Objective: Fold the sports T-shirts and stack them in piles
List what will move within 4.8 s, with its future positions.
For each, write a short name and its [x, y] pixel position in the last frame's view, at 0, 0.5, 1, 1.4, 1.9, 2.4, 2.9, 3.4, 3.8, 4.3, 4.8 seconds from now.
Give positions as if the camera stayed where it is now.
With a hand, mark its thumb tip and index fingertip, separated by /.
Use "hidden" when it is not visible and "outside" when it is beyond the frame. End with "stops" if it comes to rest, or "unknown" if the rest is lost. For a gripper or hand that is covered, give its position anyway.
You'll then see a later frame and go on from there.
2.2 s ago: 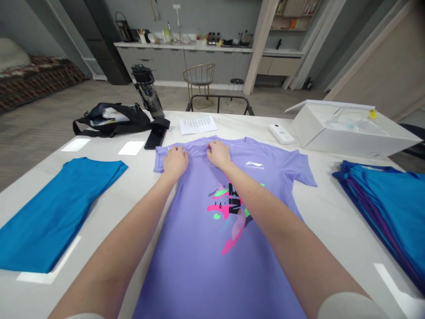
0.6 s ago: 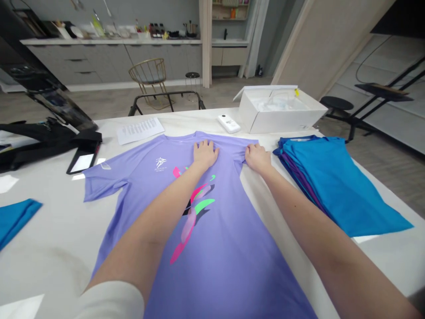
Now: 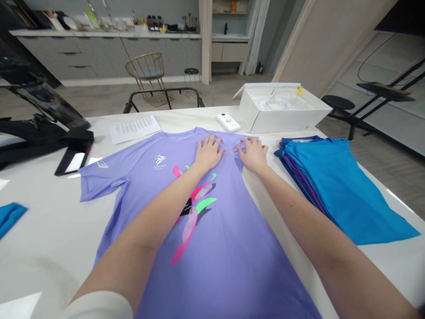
purple printed sports T-shirt: [194, 222] [189, 216] [190, 224] [193, 226] [194, 223] [196, 223] [193, 226] [193, 227] [193, 226] [190, 229] [191, 229]
left hand: [224, 148]/[221, 136] [258, 215]/[253, 197] outside/[288, 289] [287, 300]/[291, 282] [172, 196]/[168, 181] [121, 170]/[124, 165] [116, 171]/[119, 163] [100, 184]/[108, 174] [93, 196]/[109, 187] [114, 195]/[120, 189] [112, 166]/[114, 158]
right hand: [239, 146]/[241, 142] [251, 163]/[246, 159] [244, 151]/[241, 150] [241, 150]/[241, 145] [221, 168]/[223, 158] [159, 195]/[157, 186] [102, 274]/[104, 249] [104, 276]/[104, 253] outside outside [224, 146]/[224, 142]

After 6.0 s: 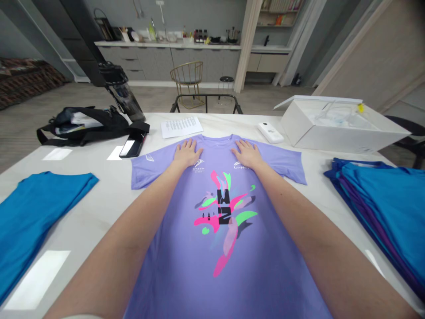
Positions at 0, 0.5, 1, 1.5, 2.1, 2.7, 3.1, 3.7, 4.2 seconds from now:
purple printed sports T-shirt: [224, 235] [223, 230] [222, 223] [221, 223] [222, 235] [224, 247] [226, 246] [226, 246] [219, 240]
left hand: [202, 149]/[196, 141] [206, 153]/[203, 143] [216, 196]/[212, 180] [220, 240]/[213, 212] outside/[217, 267] outside/[210, 300] outside [235, 206]/[237, 201] [251, 142]/[251, 138]
right hand: [233, 149]/[236, 142] [233, 149]/[235, 143] [227, 191]/[230, 176] [230, 237]/[234, 210] outside/[236, 264] outside/[268, 301] outside [289, 197]/[285, 195] [297, 154]/[297, 150]

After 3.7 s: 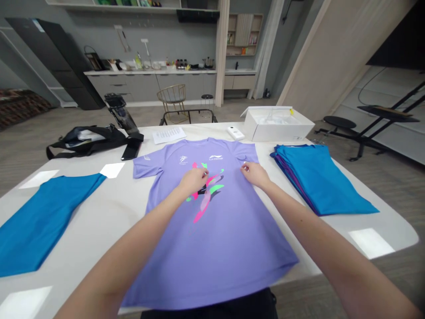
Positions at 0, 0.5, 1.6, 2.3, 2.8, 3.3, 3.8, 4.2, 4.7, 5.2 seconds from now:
purple printed sports T-shirt: [203, 202] [201, 207] [201, 193] [203, 202] [204, 205] [201, 201] [199, 202] [198, 202] [197, 209] [190, 224]
left hand: [206, 176]/[209, 175] [220, 140]/[221, 138] unknown
right hand: [242, 169]/[242, 170] [252, 145]/[253, 143] [205, 134]/[203, 136] [213, 137]/[214, 137] [211, 139]/[211, 137] [199, 164]/[203, 161] [213, 175]/[214, 171] [226, 193]/[230, 189] [242, 219]/[247, 214] [247, 266]/[241, 257]

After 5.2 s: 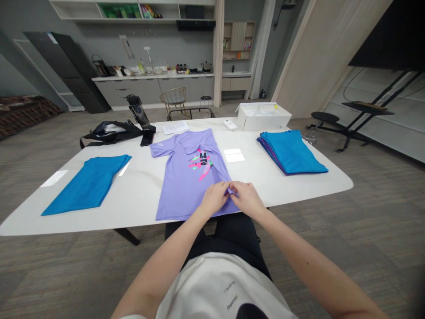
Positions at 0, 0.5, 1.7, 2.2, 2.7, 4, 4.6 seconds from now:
left hand: [226, 193]/[231, 186] [210, 201]/[216, 198] [209, 214]/[210, 215] [195, 177]/[197, 176] [188, 142]/[189, 139] [187, 133]/[186, 134] [189, 141]/[184, 132]
right hand: [234, 193]/[230, 190] [244, 205]/[237, 198] [235, 211]/[236, 210] [222, 173]/[222, 176] [213, 136]/[212, 135] [210, 130]/[211, 131] [207, 130]/[209, 129]

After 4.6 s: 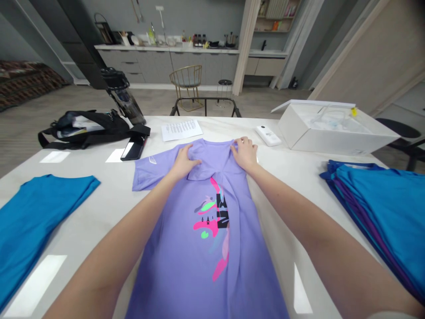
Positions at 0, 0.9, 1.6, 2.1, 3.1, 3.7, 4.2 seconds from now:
purple printed sports T-shirt: [210, 237] [210, 238] [209, 238] [207, 242] [206, 293] outside [197, 307]
left hand: [200, 162]/[193, 145] [201, 178]/[208, 169] [206, 185]/[209, 173] [214, 203]/[221, 190] outside outside outside
right hand: [233, 146]/[235, 143] [218, 177]/[224, 175] [211, 201]/[212, 194] [225, 241]/[214, 230] outside outside outside

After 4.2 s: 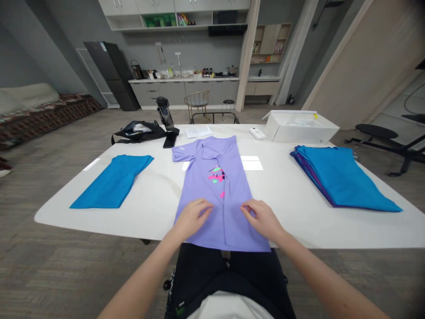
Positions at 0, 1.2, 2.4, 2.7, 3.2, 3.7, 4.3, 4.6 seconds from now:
left hand: [210, 210]/[214, 208] [178, 148]/[175, 149] [205, 143]/[206, 142] [203, 138]/[203, 139] [209, 135]/[209, 135] [211, 141]/[207, 138] [209, 145]/[207, 142] [206, 141]/[207, 140]
right hand: [242, 209]/[241, 211] [201, 140]/[201, 141] [221, 151]/[225, 152] [223, 144]/[224, 146] [230, 132]/[231, 134] [227, 146]/[234, 150] [233, 150]/[235, 152] [230, 142]/[233, 146]

